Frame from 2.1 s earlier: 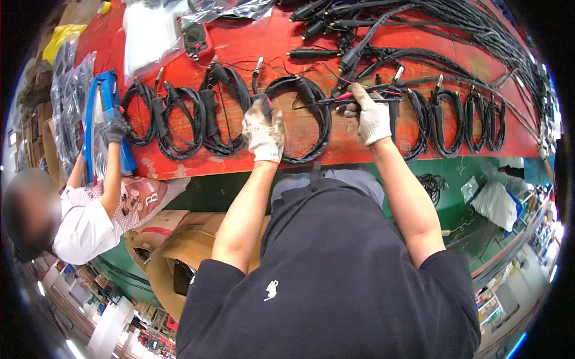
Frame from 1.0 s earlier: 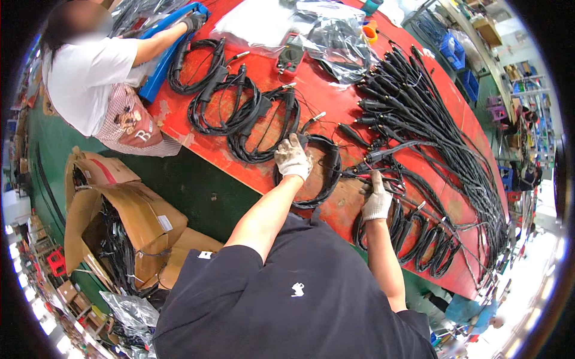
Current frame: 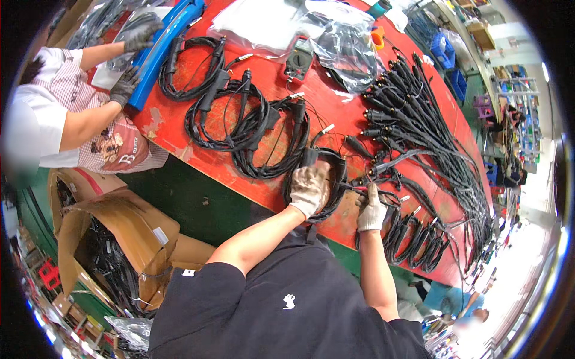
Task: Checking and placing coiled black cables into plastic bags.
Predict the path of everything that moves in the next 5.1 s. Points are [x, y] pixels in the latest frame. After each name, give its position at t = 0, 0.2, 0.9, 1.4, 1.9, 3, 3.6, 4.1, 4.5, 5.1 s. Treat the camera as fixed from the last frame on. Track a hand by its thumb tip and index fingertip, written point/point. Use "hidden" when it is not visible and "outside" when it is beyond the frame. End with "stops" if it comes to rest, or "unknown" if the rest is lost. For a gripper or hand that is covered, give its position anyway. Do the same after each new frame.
red and black multimeter test probes: [367, 190] [365, 196] [400, 237] [397, 235] [402, 234] [405, 220] [399, 217] stops
coiled black welding torch cable: [381, 224] [381, 224] [381, 224] [374, 224] [366, 221] [370, 224] stops
left hand: [326, 186]/[325, 166] [329, 188]/[333, 181] [318, 210]/[328, 204] [362, 221]/[358, 197] [354, 216]/[357, 191] [371, 225]/[373, 216] stops
right hand: [375, 185]/[371, 184] [370, 186]/[364, 187] [400, 234]/[393, 236] [387, 245]/[380, 245] [401, 233]/[394, 235] [407, 217]/[398, 218] [400, 214]/[393, 212] [397, 214]/[390, 215] stops

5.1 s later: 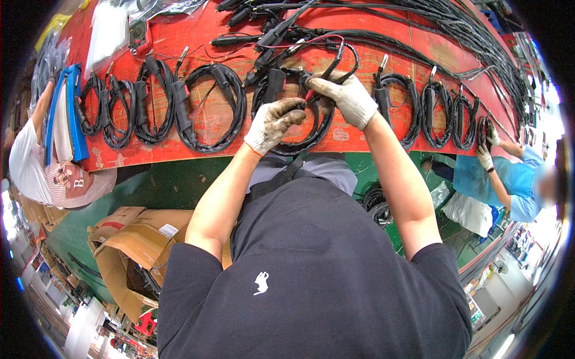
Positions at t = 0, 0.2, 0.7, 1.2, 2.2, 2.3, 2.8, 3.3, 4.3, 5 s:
red and black multimeter test probes: [325, 83] [328, 85] [333, 81] [340, 86] [345, 77] [345, 75] [347, 79] [326, 82] [363, 87] [356, 55]
left hand: [302, 114]/[306, 104] [303, 113]/[307, 102] [286, 94]/[267, 80] [296, 89]/[272, 74] [299, 82]/[277, 68] [300, 81]/[278, 67] [301, 86]/[278, 70] [299, 117]/[295, 103] [328, 138]/[332, 115] [386, 135]/[359, 111]
right hand: [316, 81]/[312, 83] [318, 80]/[314, 85] [328, 76]/[326, 83] [333, 78]/[331, 85] [337, 67]/[336, 72] [336, 66]/[336, 71] [338, 70]/[337, 74] [318, 79]/[315, 85] [350, 83]/[348, 89] [355, 71]/[362, 76]

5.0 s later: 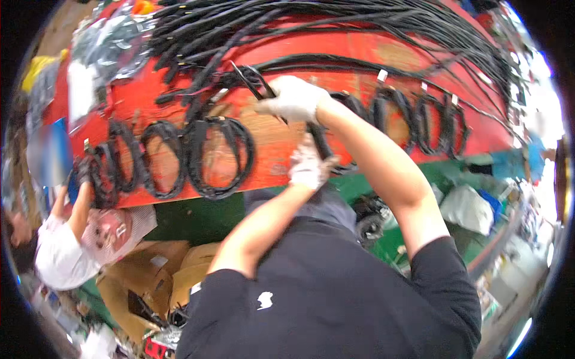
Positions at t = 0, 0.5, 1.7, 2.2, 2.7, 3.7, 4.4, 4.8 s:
red and black multimeter test probes: [266, 92] [290, 84] [286, 82] [288, 82] [288, 85] [287, 91] [285, 94] [286, 96]
coiled black welding torch cable: [341, 132] [313, 141] [301, 146] [301, 146] [299, 145] [302, 147] stops
left hand: [336, 160]/[307, 139] [292, 151]/[273, 127] [286, 110]/[261, 98] [288, 112]/[278, 98] [290, 104]/[276, 99] [290, 133]/[291, 124] [290, 133]/[291, 124] [294, 136]/[291, 125]
right hand: [264, 111]/[278, 111] [288, 100]/[299, 99] [281, 95]/[289, 97] [282, 93]/[290, 95] [283, 96]/[290, 98] [275, 97]/[282, 103] [273, 100]/[283, 105] [277, 103]/[284, 108]

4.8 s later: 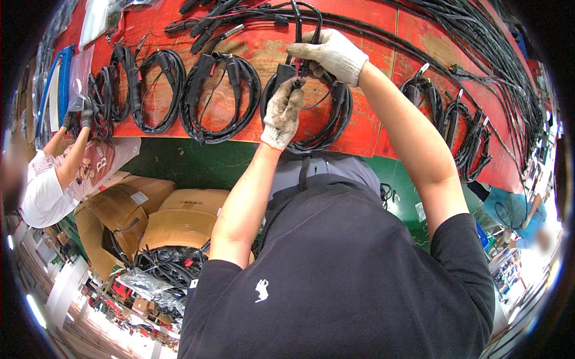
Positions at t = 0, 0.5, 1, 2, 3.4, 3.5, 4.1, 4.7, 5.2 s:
red and black multimeter test probes: [305, 45] [307, 45] [311, 46] [316, 33] [305, 36] [304, 37] [294, 44] [315, 21] [336, 15]
coiled black welding torch cable: [307, 110] [308, 110] [308, 110] [310, 105] [319, 96] [318, 96] [306, 103] [308, 107] [308, 108]
left hand: [303, 93]/[303, 81] [300, 92]/[305, 81] [300, 91]/[302, 79] [304, 84]/[279, 73] [312, 72]/[293, 63] [313, 72]/[294, 63] [291, 90]/[276, 80] [296, 93]/[294, 89] [289, 103]/[289, 97]
right hand: [291, 49]/[299, 58] [293, 50]/[296, 57] [298, 50]/[299, 58] [307, 44]/[316, 52] [314, 28]/[319, 35] [315, 28]/[320, 35] [298, 37]/[307, 45] [305, 24]/[314, 34] [320, 23]/[329, 30]

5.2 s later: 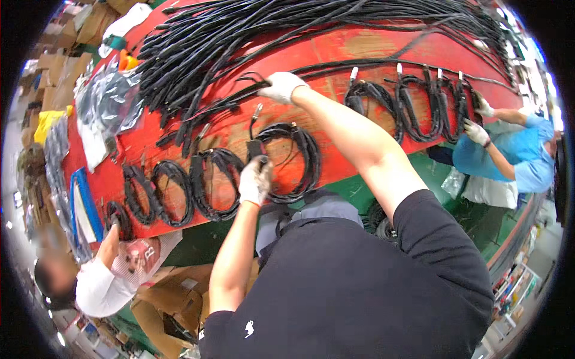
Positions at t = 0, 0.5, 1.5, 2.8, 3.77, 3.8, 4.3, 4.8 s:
red and black multimeter test probes: [262, 84] [282, 88] [286, 95] stops
coiled black welding torch cable: [286, 162] [286, 162] [284, 163] [285, 166] [272, 163] [272, 164] [283, 161] [284, 161]
left hand: [269, 166]/[268, 161] [276, 197]/[263, 187] [172, 214]/[163, 211] [178, 207]/[160, 204] [174, 201]/[159, 199] [173, 198]/[159, 196] [119, 150]/[118, 151] [114, 148]/[112, 143]
right hand: [258, 95]/[269, 94] [285, 95]/[291, 87] [285, 172]/[286, 158] [270, 170]/[297, 156] [251, 169]/[274, 153] [251, 169]/[275, 154] [267, 170]/[291, 159] unknown

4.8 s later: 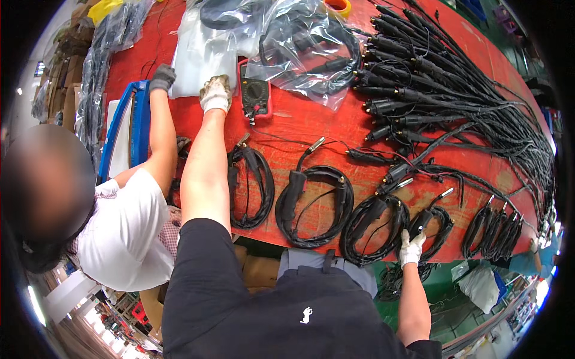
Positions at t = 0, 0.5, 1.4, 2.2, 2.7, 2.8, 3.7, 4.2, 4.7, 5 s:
clear plastic bag: hidden [202, 60] [210, 55] [438, 134] [468, 166] [466, 158] [478, 186] [479, 184] [479, 182] [473, 179]
left hand: [228, 86]/[227, 78] [231, 88]/[228, 78] [243, 77]/[238, 81] [442, 170]/[438, 164] [446, 210]/[446, 197] [440, 207]/[437, 190] [452, 212]/[457, 196] [457, 200]/[452, 190] [457, 199]/[453, 187] [438, 183]/[438, 171]

